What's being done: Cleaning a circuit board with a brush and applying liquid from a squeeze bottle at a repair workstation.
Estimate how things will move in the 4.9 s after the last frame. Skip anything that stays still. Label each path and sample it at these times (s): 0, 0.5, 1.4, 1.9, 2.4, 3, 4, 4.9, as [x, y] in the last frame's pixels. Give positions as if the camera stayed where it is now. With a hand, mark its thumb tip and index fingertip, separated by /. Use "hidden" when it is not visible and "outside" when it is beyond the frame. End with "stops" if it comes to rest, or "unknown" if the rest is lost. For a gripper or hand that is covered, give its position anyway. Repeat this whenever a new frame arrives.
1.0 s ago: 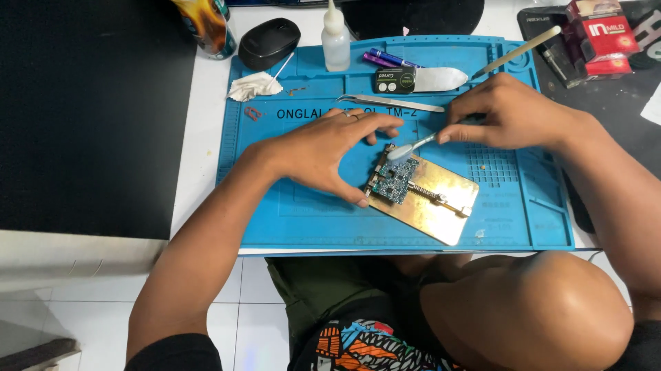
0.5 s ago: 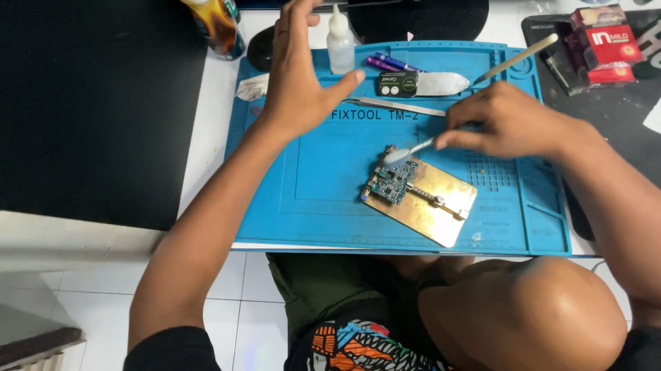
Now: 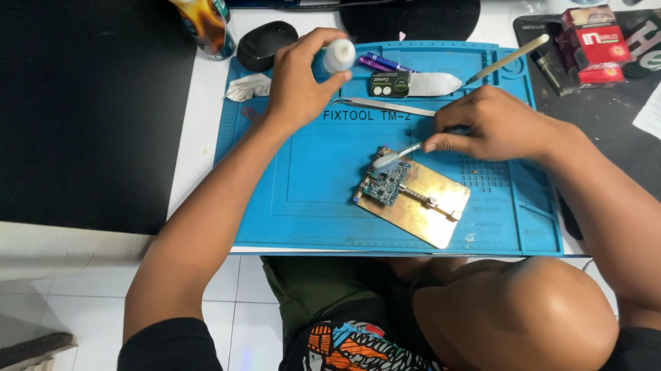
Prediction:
translucent squeeze bottle with needle tip: [336, 58] [357, 86] [364, 96] [367, 98] [369, 96] [369, 108] [368, 111] [358, 107]
teal and white toothbrush: [413, 148] [409, 119] stops
left hand: [351, 72]/[345, 41] [364, 86]/[366, 69] [366, 81]/[377, 76] [371, 78]/[381, 77] [368, 79]/[384, 77] [368, 84]/[381, 89] [368, 86]/[377, 91] [338, 82]/[369, 89]
right hand: [428, 156]/[441, 148] [424, 123]/[439, 116] stops

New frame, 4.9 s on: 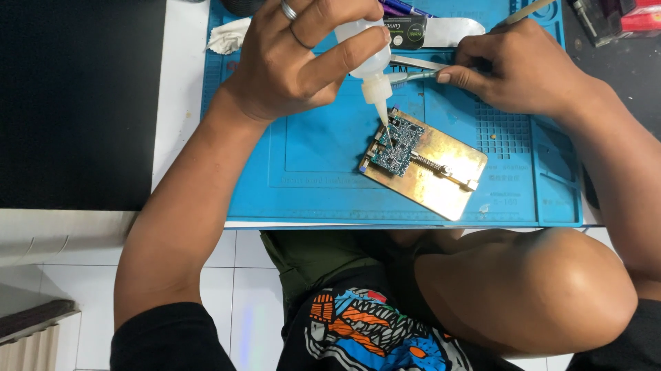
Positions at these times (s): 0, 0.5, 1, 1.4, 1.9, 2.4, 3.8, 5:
translucent squeeze bottle with needle tip: [369, 60] [367, 57] [369, 53] [367, 43] [368, 41] outside outside outside
teal and white toothbrush: [428, 75] [427, 75] [428, 75] [427, 74] [427, 74] [422, 108] [431, 105] [434, 105]
left hand: [344, 27]/[384, 36] [342, 25]/[380, 34] [345, 19]/[383, 27] [338, 12]/[375, 18] [336, 7]/[376, 17] [340, 6]/outside [344, 2]/outside [408, 94]/[408, 114]
right hand: [443, 81]/[460, 71] [443, 80]/[463, 71] [443, 81]/[461, 69] [445, 80]/[460, 69] [444, 81]/[460, 68] [439, 111]/[454, 110] [453, 112]/[460, 101] [456, 112]/[462, 101]

